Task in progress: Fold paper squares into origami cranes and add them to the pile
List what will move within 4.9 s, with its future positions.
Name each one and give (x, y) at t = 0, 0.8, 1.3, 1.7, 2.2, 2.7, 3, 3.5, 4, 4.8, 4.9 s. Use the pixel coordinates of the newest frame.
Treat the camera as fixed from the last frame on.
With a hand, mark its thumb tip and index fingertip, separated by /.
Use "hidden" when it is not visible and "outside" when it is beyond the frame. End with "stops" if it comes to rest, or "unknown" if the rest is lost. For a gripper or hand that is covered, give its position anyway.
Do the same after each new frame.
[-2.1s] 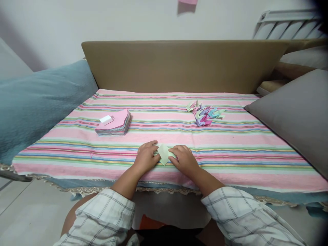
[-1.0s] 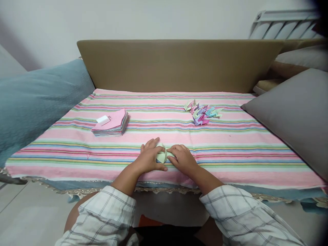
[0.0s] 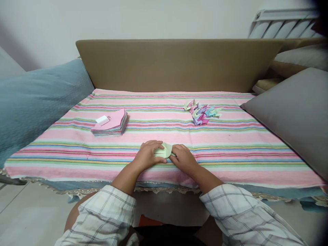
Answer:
left hand: (166, 162)/(164, 149) (170, 159)/(167, 152) (167, 159)/(165, 157) (165, 158)/(164, 158) (161, 163)/(162, 157) (162, 166)/(163, 160) (164, 165)/(165, 159) (164, 162)/(165, 157) (166, 161)/(166, 156) (163, 159)/(162, 158) (164, 159)/(162, 159)
right hand: (170, 155)/(168, 153) (180, 155)/(172, 149) (174, 155)/(172, 156) (172, 156)/(170, 152) (172, 159)/(166, 158) (172, 161)/(165, 160) (172, 161)/(165, 161) (173, 160)/(165, 161) (176, 147)/(173, 147) (172, 154)/(174, 151) (173, 149)/(174, 151)

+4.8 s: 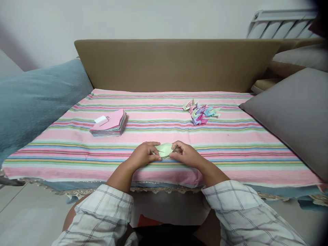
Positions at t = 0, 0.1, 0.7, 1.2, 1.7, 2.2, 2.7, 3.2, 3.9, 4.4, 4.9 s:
light green origami paper: (165, 150) (165, 150) (164, 151) (165, 150) (167, 149) (169, 150) stops
left hand: (162, 159)/(161, 158) (163, 159)/(161, 159) (157, 149)/(157, 149) (165, 154)/(166, 145) (168, 157)/(169, 154) (168, 156)/(168, 151) (169, 153)/(169, 154) (170, 156)/(169, 156) (167, 153)/(169, 150) (168, 154)/(171, 151) (171, 155)/(171, 154)
right hand: (170, 154)/(173, 151) (172, 149)/(173, 151) (172, 149)/(170, 146) (171, 150)/(169, 148) (173, 151)/(169, 147) (174, 147)/(170, 143) (175, 150)/(171, 147) (175, 151)/(173, 150) (177, 151)/(173, 150) (178, 157)/(172, 154) (176, 155)/(174, 157)

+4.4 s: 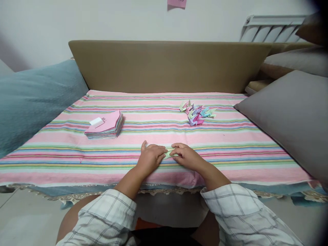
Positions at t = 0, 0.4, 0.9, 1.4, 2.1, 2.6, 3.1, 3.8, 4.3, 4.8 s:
light green origami paper: (168, 153) (168, 153) (166, 152) (161, 153) (159, 152) (159, 153) (160, 152) (159, 154) stops
left hand: (165, 155)/(168, 153) (168, 157)/(168, 156) (162, 152)/(160, 155) unknown
right hand: (175, 158)/(169, 156) (173, 157)/(172, 158) (171, 153)/(172, 155) (166, 155)/(167, 158) (163, 153)/(165, 156) stops

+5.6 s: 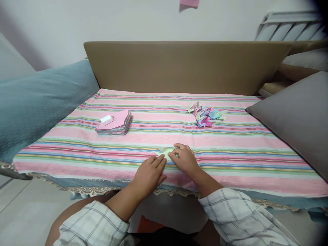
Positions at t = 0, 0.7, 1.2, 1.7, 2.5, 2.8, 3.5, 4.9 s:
left hand: (165, 176)/(167, 161) (164, 175)/(166, 160) (164, 175)/(166, 160) (163, 176)/(161, 158) (166, 175)/(170, 161) stops
right hand: (169, 153)/(170, 156) (170, 156)/(170, 158) (169, 157)/(170, 158) (169, 157)/(170, 158) (178, 155)/(176, 156) (181, 156)/(176, 155) (181, 159)/(179, 157) (172, 154)/(173, 145)

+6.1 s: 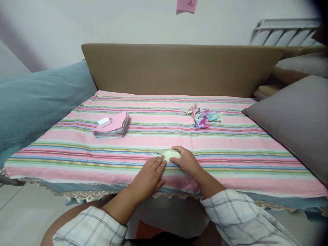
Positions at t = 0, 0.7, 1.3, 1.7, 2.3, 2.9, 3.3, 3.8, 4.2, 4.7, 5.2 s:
light green origami paper: (169, 155) (169, 155) (169, 156) (170, 157) (170, 156) (171, 156) (169, 156) (169, 154) (168, 154) (170, 161) (168, 166)
left hand: (163, 180)/(168, 163) (163, 180)/(170, 164) (164, 180)/(169, 164) (165, 180)/(169, 163) (166, 180)/(172, 162) (166, 180)/(173, 162) (165, 179)/(173, 162) (168, 179)/(171, 160) (163, 156)/(162, 147) (167, 151)/(168, 151) (170, 155)/(170, 157)
right hand: (170, 159)/(171, 148) (171, 160)/(171, 147) (175, 159)/(175, 150) (176, 160)/(175, 150) (177, 160)/(176, 149) (179, 159)/(179, 150) (187, 157)/(184, 153) (175, 157)/(181, 163) (176, 156)/(178, 160) (176, 154)/(176, 154) (171, 155)/(174, 152)

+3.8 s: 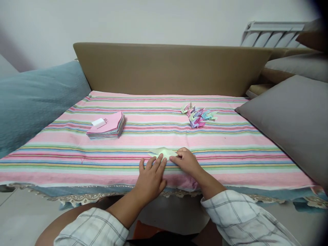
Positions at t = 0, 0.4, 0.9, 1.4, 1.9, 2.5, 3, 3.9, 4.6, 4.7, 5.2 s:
light green origami paper: (165, 153) (164, 154) (166, 161) (164, 165) (163, 165) (162, 166) (162, 167) (162, 165) (162, 166) stops
left hand: (165, 178)/(167, 160) (159, 156)/(158, 146) (163, 150)/(164, 150) (166, 154)/(166, 156) (165, 153)/(163, 159) (169, 152)/(166, 156) (168, 151)/(165, 155) (161, 156)/(159, 154) (158, 161)/(160, 158) (157, 162)/(161, 157) (155, 165)/(166, 164)
right hand: (170, 157)/(176, 162) (171, 155)/(174, 159) (171, 153)/(172, 153) (167, 154)/(170, 152) (166, 154)/(168, 150) (165, 155)/(167, 147) (165, 156)/(166, 146) (165, 156)/(165, 149) (165, 158)/(161, 156) stops

